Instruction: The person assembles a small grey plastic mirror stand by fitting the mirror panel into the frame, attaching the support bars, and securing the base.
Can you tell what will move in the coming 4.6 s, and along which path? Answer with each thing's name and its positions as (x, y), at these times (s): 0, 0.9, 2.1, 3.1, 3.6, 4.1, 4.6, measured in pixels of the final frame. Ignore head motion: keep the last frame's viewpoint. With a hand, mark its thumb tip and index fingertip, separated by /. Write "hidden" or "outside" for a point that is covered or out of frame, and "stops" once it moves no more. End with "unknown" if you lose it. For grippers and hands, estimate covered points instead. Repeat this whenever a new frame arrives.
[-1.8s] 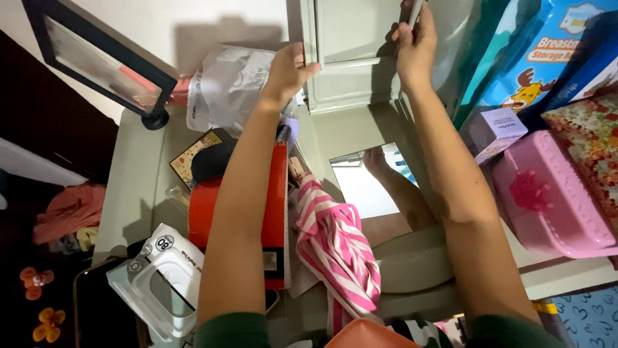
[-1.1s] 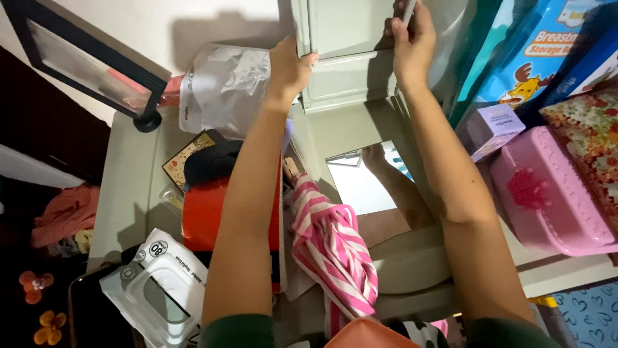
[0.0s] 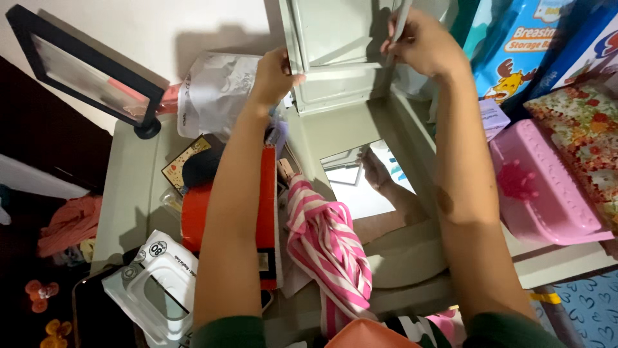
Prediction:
thin grey plastic frame: (345, 21) (348, 20) (403, 7) outside outside outside (440, 10)
left hand: (304, 76)/(300, 59) (305, 50)/(302, 53) (355, 45)/(351, 42) (349, 55)/(340, 55) (351, 49)/(345, 51) (342, 54)/(341, 56) (355, 57)/(352, 43)
right hand: (391, 47)/(392, 34) (386, 37)/(403, 0) outside outside outside (545, 21)/outside (529, 2)/outside

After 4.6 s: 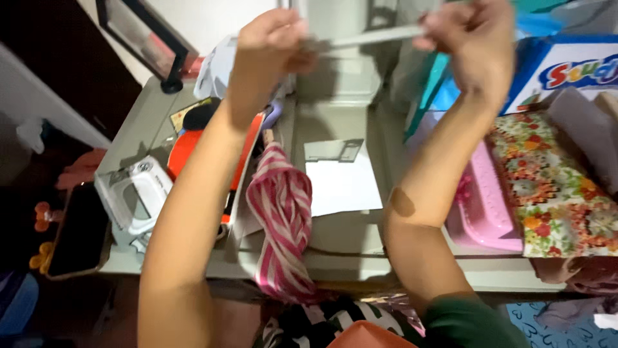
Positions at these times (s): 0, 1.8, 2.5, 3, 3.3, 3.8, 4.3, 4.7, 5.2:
rectangular mirror panel: (341, 177) (352, 159) (352, 36) (356, 14) (351, 18) (354, 24) (353, 24) (345, 17) (341, 11)
thin grey plastic frame: (365, 8) hidden (429, 22) (413, 8) (409, 21) (422, 24) (396, 26) (372, 18) (358, 18)
left hand: (299, 25)/(305, 20) (329, 128)/(332, 122) outside (309, 44)/(307, 32) (308, 47)/(302, 33) (308, 49)/(301, 36) (307, 46)/(300, 38) (305, 44)/(301, 36) (303, 38)/(294, 33)

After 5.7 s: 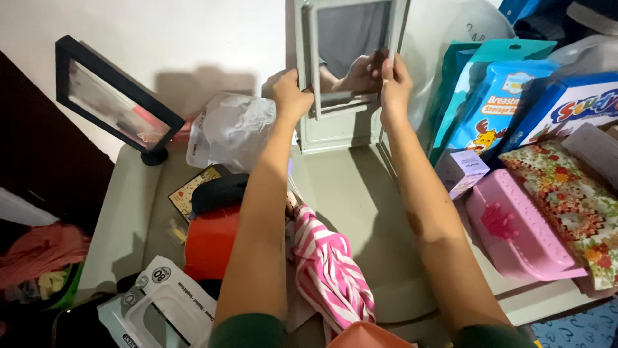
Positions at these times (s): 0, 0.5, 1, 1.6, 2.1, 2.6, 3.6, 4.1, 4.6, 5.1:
rectangular mirror panel: (353, 50) (350, 52) (346, 58) (352, 55) (349, 53) (348, 56) (350, 58) (347, 61) (338, 64) (342, 65)
thin grey plastic frame: (351, 54) (349, 55) (347, 71) (353, 60) (349, 56) (349, 59) (350, 60) (347, 63) (338, 65) (342, 66)
right hand: (387, 58)/(385, 49) (383, 62)/(392, 56) (374, 78)/(376, 49) (395, 56)/(407, 36) (383, 54)/(394, 36) (382, 56)/(394, 36) (382, 56)/(392, 38) (382, 52)/(387, 36) (332, 46)/(338, 43) (331, 113)/(325, 101)

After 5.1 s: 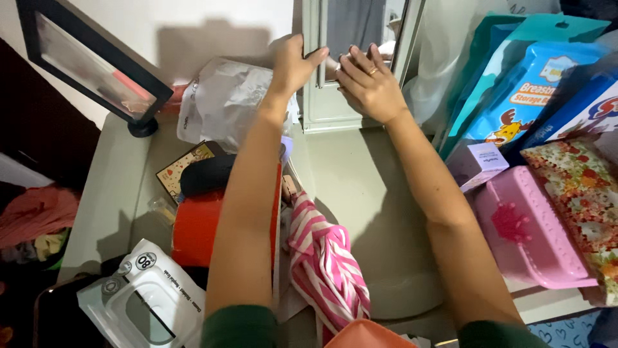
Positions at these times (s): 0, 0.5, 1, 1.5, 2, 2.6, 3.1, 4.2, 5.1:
left hand: (325, 51)/(315, 47) (322, 62)/(318, 44) (325, 61)/(313, 47) (324, 76)/(312, 45) (322, 71)/(311, 42) (319, 72)/(308, 45) (320, 69)/(310, 40) (316, 62)/(304, 38) (331, 50)/(319, 44)
right hand: (344, 88)/(340, 74) (338, 88)/(336, 78) (336, 90)/(335, 79) (334, 89)/(335, 86) (417, 66)/(421, 55) (394, 68)/(413, 29) (395, 66)/(404, 40) (393, 79)/(392, 67) (390, 77)/(417, 67)

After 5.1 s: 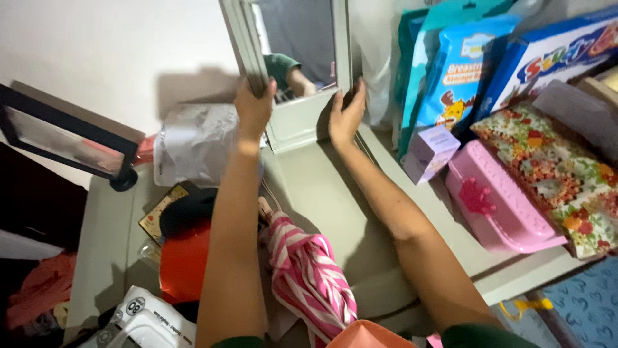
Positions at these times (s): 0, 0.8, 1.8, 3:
left hand: (273, 80)/(263, 77) (276, 89)/(268, 85) (280, 93)/(271, 89) (280, 95)/(270, 91)
right hand: (336, 91)/(359, 77) (336, 11)/outside (343, 4)/outside (342, 12)/(347, 2)

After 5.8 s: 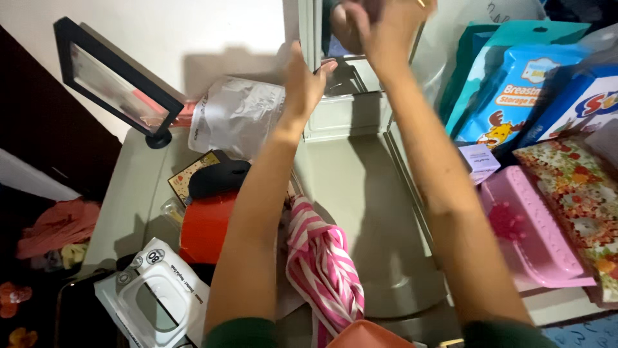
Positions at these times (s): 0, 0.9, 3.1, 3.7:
rectangular mirror panel: (359, 46) (362, 47) (355, 0) (370, 6)
thin grey plastic frame: (359, 46) (362, 47) outside outside
left hand: (333, 61)/(312, 49) (333, 37)/outside (320, 8)/outside (321, 7)/outside
right hand: (354, 7)/outside (393, 54)/(411, 40) unknown

